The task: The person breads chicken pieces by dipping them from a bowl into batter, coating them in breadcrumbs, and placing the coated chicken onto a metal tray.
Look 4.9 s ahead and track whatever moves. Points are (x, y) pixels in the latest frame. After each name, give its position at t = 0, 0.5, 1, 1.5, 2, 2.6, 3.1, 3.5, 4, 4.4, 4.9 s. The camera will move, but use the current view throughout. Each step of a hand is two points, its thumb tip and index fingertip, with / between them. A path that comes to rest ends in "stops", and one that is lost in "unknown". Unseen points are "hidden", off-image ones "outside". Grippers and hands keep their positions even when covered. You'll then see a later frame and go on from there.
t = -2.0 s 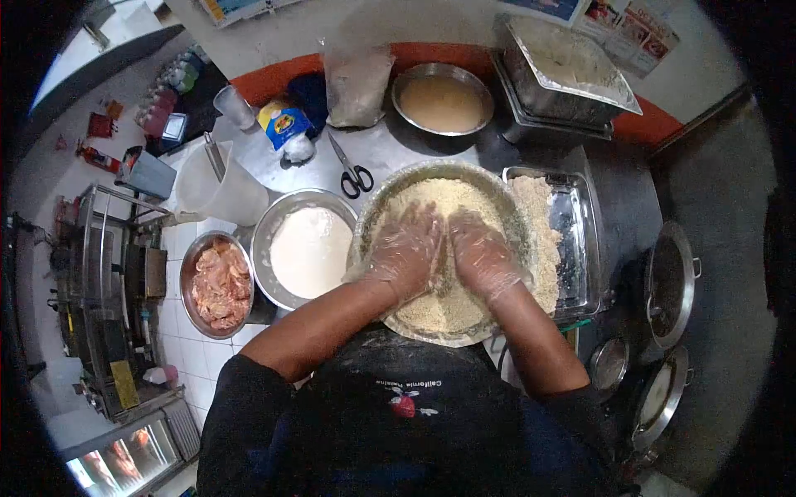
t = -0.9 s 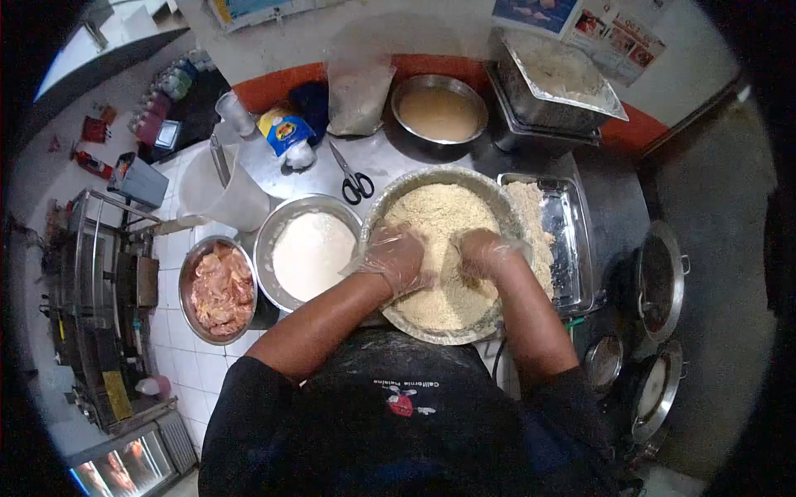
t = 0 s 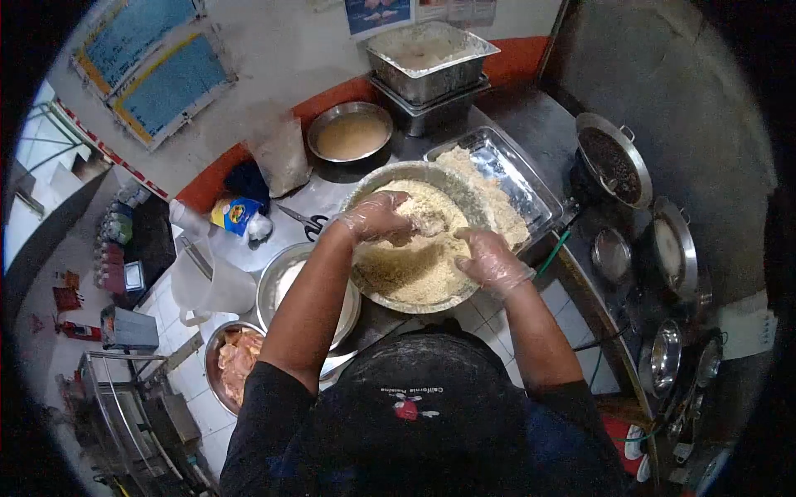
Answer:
breaded chicken piece: (427, 221) hidden hidden hidden hidden (413, 225) (434, 207) (444, 223) (480, 138) (479, 145) (495, 131)
left hand: (412, 229)/(409, 209) (432, 279)/(404, 262) (433, 267)/(411, 228) (428, 282)/(400, 241) (422, 278)/(400, 239) (419, 229)/(399, 221) (427, 216)/(417, 195) (408, 261)/(377, 230) (417, 277)/(390, 250) (426, 277)/(398, 253) (430, 253)/(407, 228)
right hand: (459, 262)/(456, 232) (434, 281)/(443, 242) (443, 242)/(421, 227) (435, 244)/(433, 239) (451, 243)/(445, 240) (486, 237)/(474, 219) (437, 228)/(422, 211) (440, 226)/(432, 213) (481, 133)/(479, 137) (487, 140)/(487, 137) (456, 229)/(445, 216)

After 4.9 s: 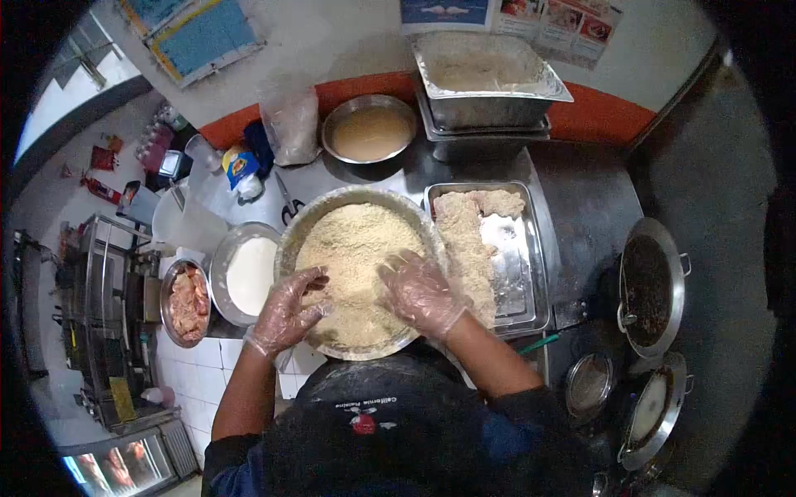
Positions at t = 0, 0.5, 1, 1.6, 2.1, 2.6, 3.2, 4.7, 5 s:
boneless chicken piece: hidden hidden hidden (175, 289) (165, 298) (179, 298) (163, 297) (163, 302) (163, 304)
left hand: (329, 307)/(322, 270) (161, 307)/(161, 295) (141, 301)/(148, 295) (137, 307)/(146, 300) (158, 313)/(158, 296) (179, 305)/(175, 294) (164, 305)/(165, 293) (154, 295)/(155, 288) (158, 299)/(161, 288)
right hand: (383, 293)/(385, 272) (240, 315)/(226, 297) (139, 349)/(142, 342) (175, 288)/(178, 280) (173, 302)/(172, 292) (181, 293)/(181, 283) (165, 309)/(165, 295) (168, 305)/(170, 296) (166, 314)/(161, 302)

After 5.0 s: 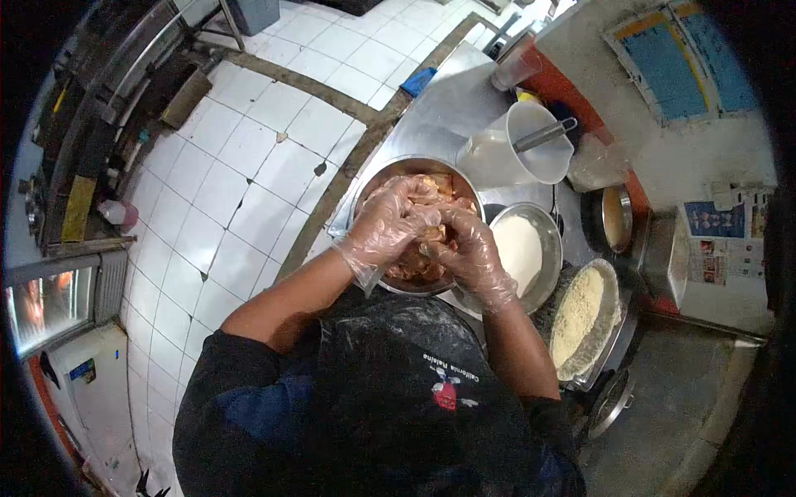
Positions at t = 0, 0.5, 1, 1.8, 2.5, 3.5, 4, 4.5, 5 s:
boneless chicken piece: (432, 227) (452, 226) (532, 249) (521, 259) (526, 265) (543, 265) (574, 270) (584, 303) (585, 304)
left hand: (435, 217)/(427, 191) (437, 245)/(444, 232) (430, 235)/(427, 203) (409, 250)/(414, 222) (407, 250)/(413, 225) (406, 249)/(413, 226) (417, 250)/(422, 227) (566, 347)/(579, 325) (551, 350)/(568, 311)
right hand: (427, 245)/(428, 220) (463, 245)/(464, 222) (551, 249)/(552, 239) (547, 258)/(548, 259) (552, 268)/(555, 269) (572, 266)/(577, 266) (606, 280)/(611, 279) (604, 315)/(607, 311) (554, 350)/(587, 324)

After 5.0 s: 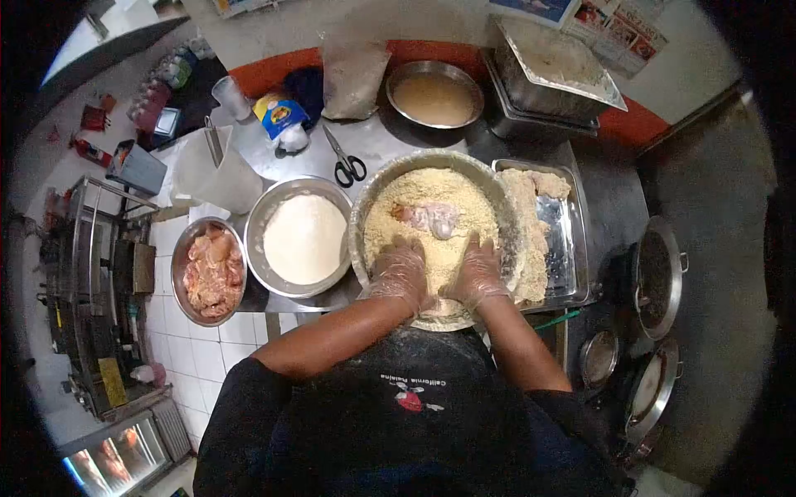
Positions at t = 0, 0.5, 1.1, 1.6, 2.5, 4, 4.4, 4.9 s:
left hand: (428, 297)/(415, 239) (434, 286)/(406, 239) (422, 267)/(390, 218) (443, 260)/(413, 234) (422, 248)/(423, 215) (426, 276)/(417, 221) (423, 279)/(414, 225) (425, 241)/(416, 216)
right hand: (443, 292)/(479, 231) (444, 274)/(465, 241) (456, 279)/(469, 250) (429, 263)/(445, 252) (452, 248)/(440, 218) (453, 258)/(452, 252) (447, 249)/(449, 248) (467, 268)/(465, 254)

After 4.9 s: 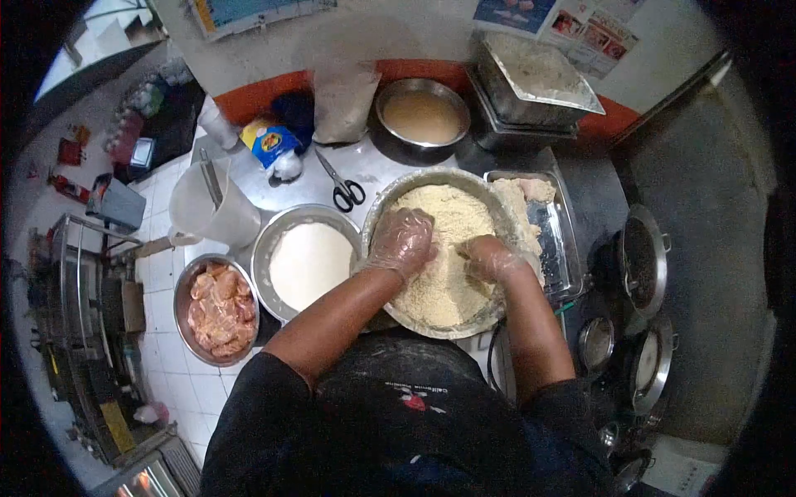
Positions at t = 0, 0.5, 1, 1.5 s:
boneless chicken piece: hidden (460, 240) (467, 261) (554, 197)
left hand: (435, 258)/(423, 235) (446, 256)/(458, 228) (428, 276)/(429, 231) (430, 305)/(425, 263)
right hand: (475, 279)/(470, 265) (493, 289)/(499, 267) (469, 265)/(471, 245) (555, 202)/(549, 191)

